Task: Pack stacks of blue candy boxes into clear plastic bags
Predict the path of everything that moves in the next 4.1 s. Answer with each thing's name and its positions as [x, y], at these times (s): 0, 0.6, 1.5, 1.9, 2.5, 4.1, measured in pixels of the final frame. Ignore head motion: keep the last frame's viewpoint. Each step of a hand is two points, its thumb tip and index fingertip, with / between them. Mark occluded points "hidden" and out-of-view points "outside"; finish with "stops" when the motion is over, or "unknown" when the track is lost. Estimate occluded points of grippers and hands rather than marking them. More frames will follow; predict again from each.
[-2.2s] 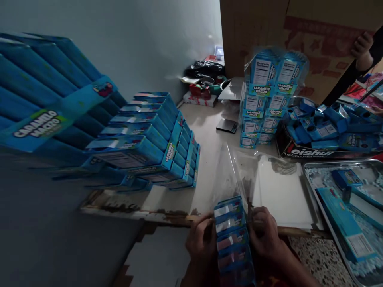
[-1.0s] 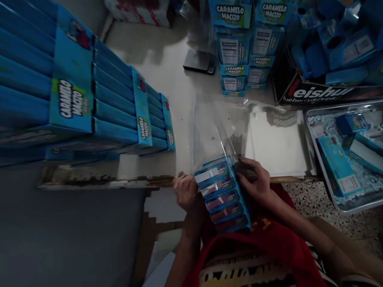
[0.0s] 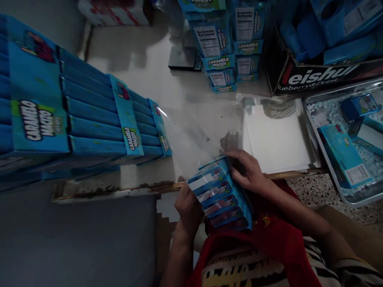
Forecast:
stack of blue candy boxes: [220, 197] [220, 197] [225, 197] [228, 196] [228, 194] [235, 189]
clear plastic bag: [194, 143] [196, 144] [209, 136] [213, 136] [214, 134] [233, 171]
left hand: [206, 190]/[205, 190] [206, 189]/[204, 194] [206, 187]/[210, 186] [208, 184]/[212, 186] [205, 185]/[210, 183] [234, 221]/[225, 206]
right hand: [232, 169]/[223, 155] [234, 155]/[235, 154] [240, 165]/[244, 172] [242, 165]/[241, 168] [245, 164]/[247, 162] [263, 222]/[258, 195]

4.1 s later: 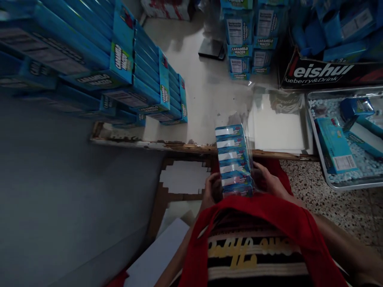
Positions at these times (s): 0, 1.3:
stack of blue candy boxes: [233, 159] [232, 129]
clear plastic bag: [235, 143] [233, 127]
left hand: [227, 188]/[222, 172] [229, 160]/[222, 149]
right hand: [253, 190]/[252, 165] [246, 159]/[247, 143]

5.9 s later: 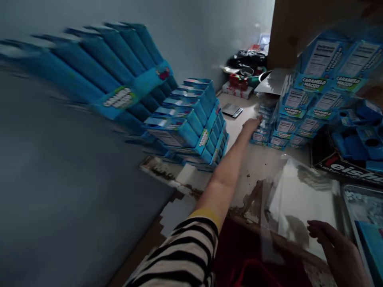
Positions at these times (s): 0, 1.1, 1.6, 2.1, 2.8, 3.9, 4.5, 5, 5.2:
stack of blue candy boxes: [183, 116] [180, 104] [220, 174] [251, 226] [250, 241] stops
clear plastic bag: hidden hidden [327, 227] [320, 233] [276, 186] [270, 156] [263, 185] [262, 184] [264, 176]
left hand: [265, 114]/[263, 121] [200, 135]/[151, 111] unknown
right hand: [312, 229]/[307, 226] [308, 215]/[298, 212] [362, 234]/[354, 228] [336, 214]/[325, 209] [292, 179]/[285, 184] [289, 142]/[287, 144] [274, 183]/[271, 184] [272, 202]/[271, 204] [274, 203]/[274, 207]

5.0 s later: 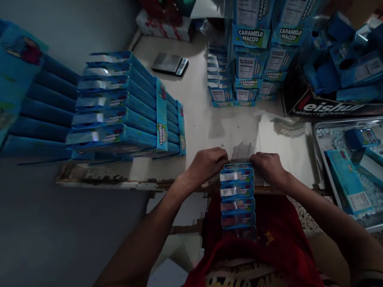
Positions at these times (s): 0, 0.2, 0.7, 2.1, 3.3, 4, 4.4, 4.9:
stack of blue candy boxes: [238, 199] [238, 199] [238, 199] [238, 203] [241, 196] [237, 197] [236, 203] [248, 205]
clear plastic bag: [239, 147] [239, 139] [232, 142] [230, 139] [232, 125] [224, 126] [224, 130] [242, 138]
left hand: [225, 159]/[226, 162] [223, 161]/[226, 164] [212, 166]/[210, 166] [212, 174]/[219, 174] [221, 172]/[222, 173] [222, 177]/[222, 179] [220, 182]/[221, 185] [232, 196]/[231, 191]
right hand: [254, 161]/[253, 163] [255, 162]/[257, 165] [256, 158]/[253, 161] [259, 170]/[257, 179] [256, 168]/[252, 169] [254, 163]/[256, 162] [256, 178]/[254, 184] [266, 188]/[267, 193]

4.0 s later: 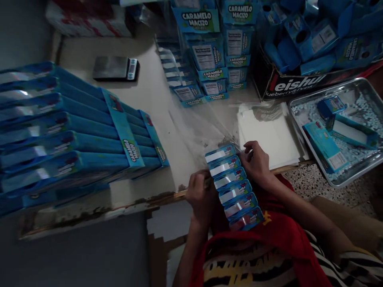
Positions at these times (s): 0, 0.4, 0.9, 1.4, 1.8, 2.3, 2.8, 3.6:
stack of blue candy boxes: [233, 188] [233, 193] [246, 193] [248, 192] [245, 190] [242, 190] [242, 187] [228, 164]
clear plastic bag: [200, 124] [200, 128] [222, 132] [230, 135] [226, 136] [229, 149] [239, 180] [229, 163]
left hand: [213, 174]/[213, 176] [212, 179]/[214, 182] [227, 188]/[225, 184] [226, 192]/[225, 198] [225, 191]/[223, 188] [235, 205]/[233, 205] [243, 216]/[232, 201] [231, 199]/[224, 186]
right hand: [241, 153]/[243, 151] [245, 166]/[245, 172] [257, 173]/[260, 176] [262, 178]/[264, 183] [260, 176]/[261, 177] [265, 193]/[267, 196] [265, 211]/[257, 192] [251, 189]/[247, 188]

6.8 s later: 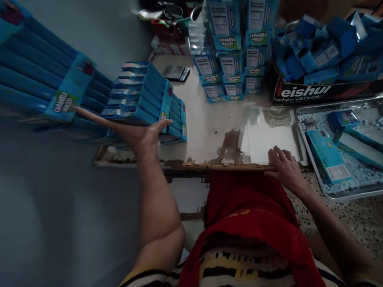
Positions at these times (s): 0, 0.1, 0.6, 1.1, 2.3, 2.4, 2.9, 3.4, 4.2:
stack of blue candy boxes: [138, 97] [139, 98] [150, 116] [215, 158] [213, 167] stops
clear plastic bag: hidden hidden [267, 142] [268, 141] [221, 109] [208, 116] [210, 127] [212, 125] [207, 126]
left hand: [175, 118]/[80, 109] [174, 119]/[84, 110] [177, 150]/[70, 108] [230, 181]/[187, 168] unknown
right hand: [267, 170]/[270, 152] [266, 170]/[269, 152] [272, 171]/[270, 169] [275, 163]/[274, 164] [211, 127]/[214, 132] [212, 129]/[215, 132] [223, 138]/[226, 139] [233, 140]/[232, 144] [229, 137]/[231, 141]

